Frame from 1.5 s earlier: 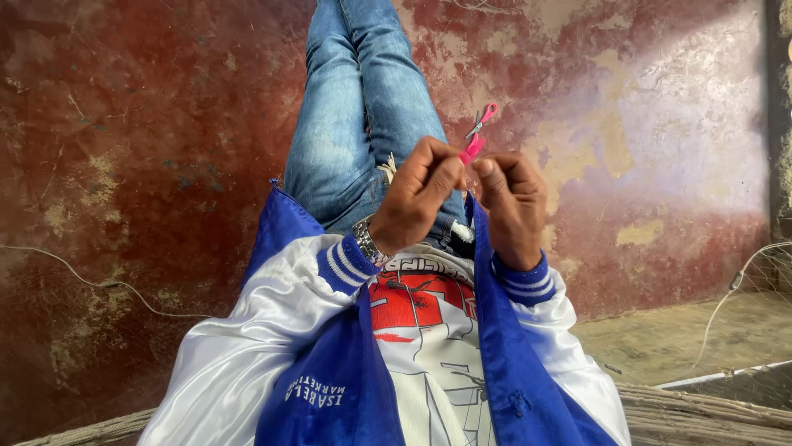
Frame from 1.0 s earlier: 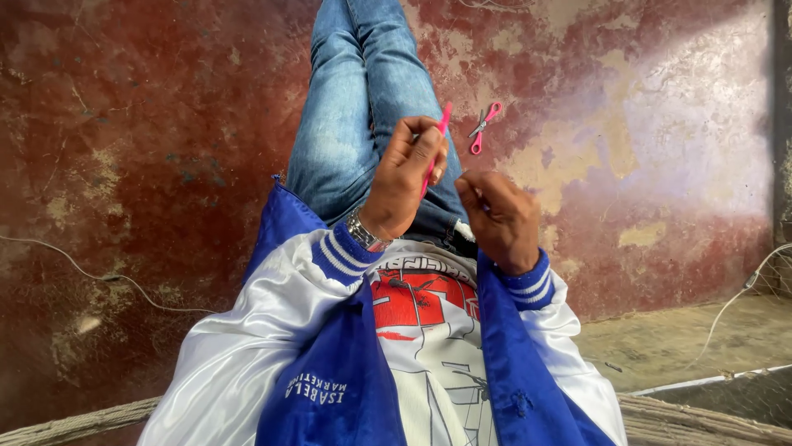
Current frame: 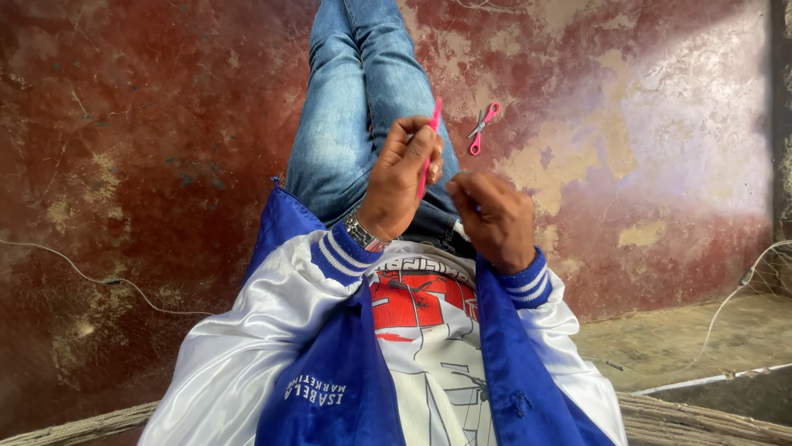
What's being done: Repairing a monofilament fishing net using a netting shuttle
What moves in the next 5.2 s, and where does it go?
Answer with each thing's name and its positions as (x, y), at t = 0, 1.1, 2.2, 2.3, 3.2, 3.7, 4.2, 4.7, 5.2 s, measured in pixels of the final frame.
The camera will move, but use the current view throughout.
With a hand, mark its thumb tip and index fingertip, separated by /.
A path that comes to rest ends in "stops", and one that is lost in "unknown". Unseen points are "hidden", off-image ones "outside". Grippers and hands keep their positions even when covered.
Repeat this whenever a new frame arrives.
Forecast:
pink netting shuttle: (429, 146) (443, 138) (456, 149) (465, 160) (434, 130) (443, 135) (468, 156) (441, 136) (472, 163)
left hand: (428, 131)/(432, 125) (436, 138)/(439, 133) (447, 150)/(457, 153) (456, 157)/(466, 161) (427, 133)/(439, 131) (436, 138)/(439, 135) (461, 162)/(463, 163) (434, 137)/(437, 132) (469, 169)/(469, 167)
right hand: (450, 184)/(450, 188) (459, 174)/(459, 178) (499, 163)/(522, 187) (497, 159)/(530, 193) (490, 159)/(494, 171) (469, 171)/(471, 171) (489, 151)/(481, 158) (450, 180)/(449, 181) (489, 149)/(485, 154)

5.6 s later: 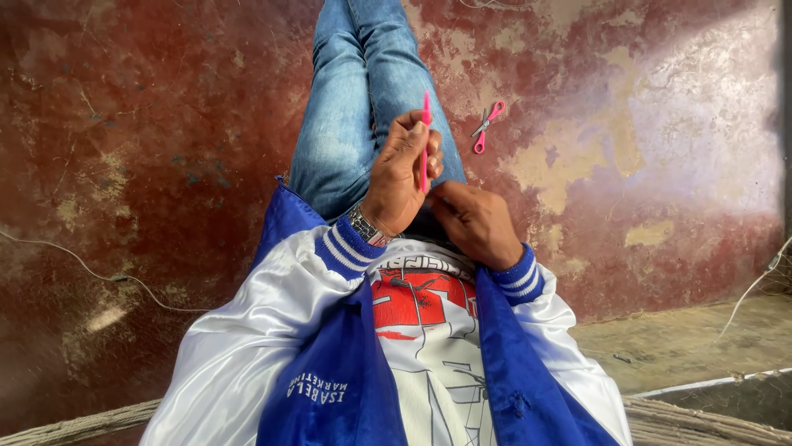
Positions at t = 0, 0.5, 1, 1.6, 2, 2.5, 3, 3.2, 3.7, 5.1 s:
pink netting shuttle: (424, 142) (474, 162) (431, 137) (469, 160) (462, 147) (428, 142) (477, 163) (461, 144) (450, 136) (471, 164)
left hand: (422, 124)/(427, 120) (462, 161)/(463, 171) (423, 127)/(433, 127) (462, 155)/(466, 165) (454, 149)/(459, 156) (424, 125)/(431, 122) (476, 169)/(471, 172) (454, 149)/(461, 154) (447, 139)/(447, 142) (461, 157)/(462, 170)
right hand: (434, 203)/(436, 202) (488, 154)/(495, 157) (428, 212)/(424, 209) (476, 159)/(484, 158) (487, 152)/(481, 158) (438, 210)/(443, 209) (494, 150)/(489, 153) (475, 165)/(468, 171) (460, 173)/(466, 175) (487, 153)/(493, 156)

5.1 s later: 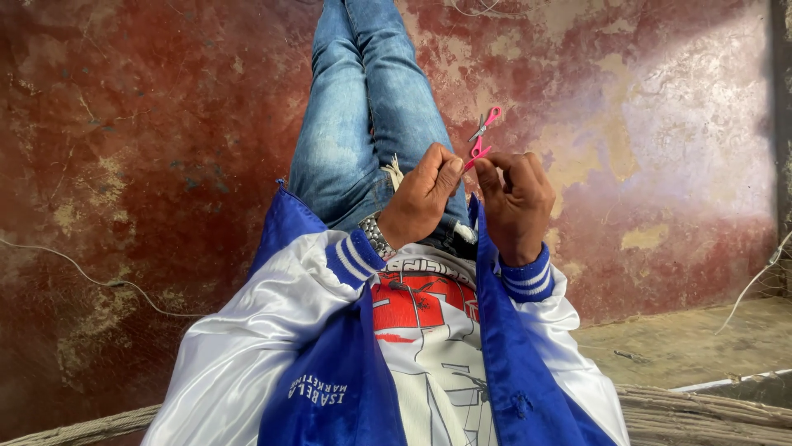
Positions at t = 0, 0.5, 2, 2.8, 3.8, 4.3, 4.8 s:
pink netting shuttle: (468, 167) (439, 135) (423, 145) (470, 166) (467, 166) (443, 136) (410, 140)
left hand: (458, 161)/(458, 173) (431, 136)/(439, 138) (417, 126)/(428, 127) (466, 169)/(465, 171) (459, 160)/(458, 175) (436, 136)/(442, 143) (400, 119)/(411, 119)
right hand: (483, 156)/(489, 160) (441, 193)/(439, 197) (430, 211)/(435, 212) (488, 154)/(481, 160) (479, 158)/(484, 159) (447, 183)/(444, 181) (425, 211)/(423, 209)

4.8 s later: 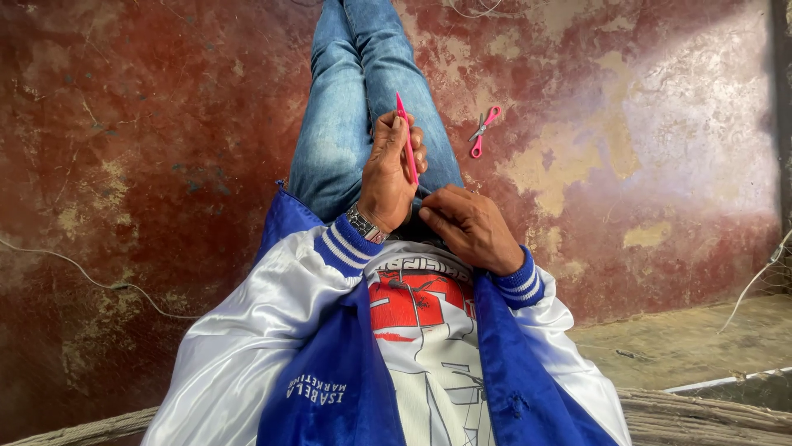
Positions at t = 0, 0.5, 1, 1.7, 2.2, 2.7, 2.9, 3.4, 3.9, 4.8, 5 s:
pink netting shuttle: (407, 140) (471, 160) (494, 174) (498, 162) (503, 192) (430, 156) (476, 160) (490, 175) (439, 144) (424, 149) (419, 146)
left hand: (398, 120)/(408, 119) (463, 158)/(458, 166) (493, 185)/(480, 185) (488, 166)/(483, 169) (504, 196)/(493, 197) (429, 132)/(429, 133) (469, 161)/(465, 163) (482, 180)/(475, 188) (434, 138)/(435, 139) (416, 132)/(422, 132) (415, 131)/(422, 131)
right hand: (423, 211)/(421, 209) (476, 169)/(482, 174) (511, 172)/(502, 182) (504, 199)/(507, 197) (511, 182)/(504, 191) (449, 216)/(450, 221) (483, 186)/(489, 190) (501, 172)/(493, 178) (452, 196)/(452, 196) (427, 230)/(422, 222) (431, 218)/(434, 216)

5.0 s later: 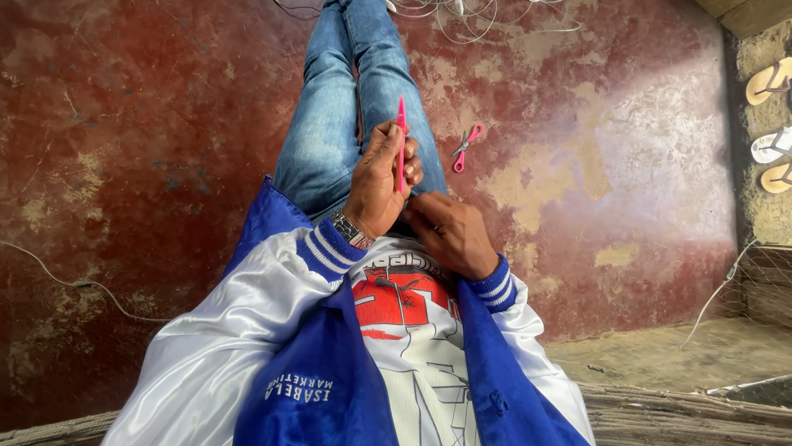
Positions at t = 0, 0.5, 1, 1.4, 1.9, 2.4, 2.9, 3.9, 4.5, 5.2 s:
pink netting shuttle: (401, 145) (455, 170) (408, 144) (438, 152) (453, 163) (453, 165) (447, 162) (456, 173) (407, 149) (445, 153)
left hand: (397, 129)/(404, 131) (450, 172)/(447, 180) (401, 131)/(409, 133) (429, 152)/(434, 153) (446, 163)/(449, 164) (451, 166)/(451, 172) (435, 165)/(443, 168) (454, 179)/(450, 177) (403, 129)/(410, 127) (434, 159)/(440, 161)
right hand: (410, 215)/(413, 214) (471, 163)/(473, 167) (403, 220)/(401, 218) (454, 169)/(457, 169) (468, 161)/(464, 168) (465, 163)/(481, 167) (472, 157)/(471, 168) (474, 161)/(475, 166) (418, 205)/(422, 201) (462, 169)/(454, 174)

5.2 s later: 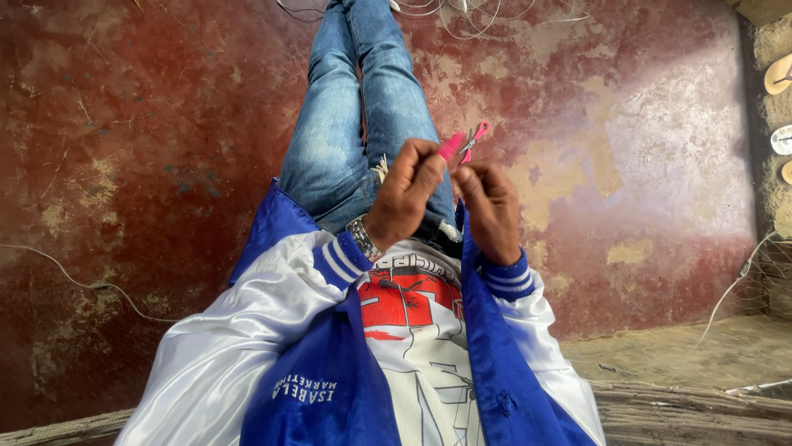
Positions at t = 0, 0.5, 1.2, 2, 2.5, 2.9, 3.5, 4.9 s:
pink netting shuttle: (445, 152) (424, 149) (425, 136) (445, 162) (453, 169) (441, 159) (665, 250) (662, 206)
left hand: (434, 159)/(440, 161) (421, 143)/(422, 142) (417, 141)/(424, 141) (434, 156)/(437, 171) (442, 166)/(442, 178) (423, 155)/(426, 153) (232, 7)/(225, 2) (359, 78)/(350, 87)
right hand: (462, 168)/(455, 173) (438, 185)/(439, 186) (446, 181)/(442, 182) (447, 171)/(452, 168) (467, 155)/(477, 154) (437, 172)/(434, 163) (676, 239)/(669, 242) (657, 212)/(659, 205)

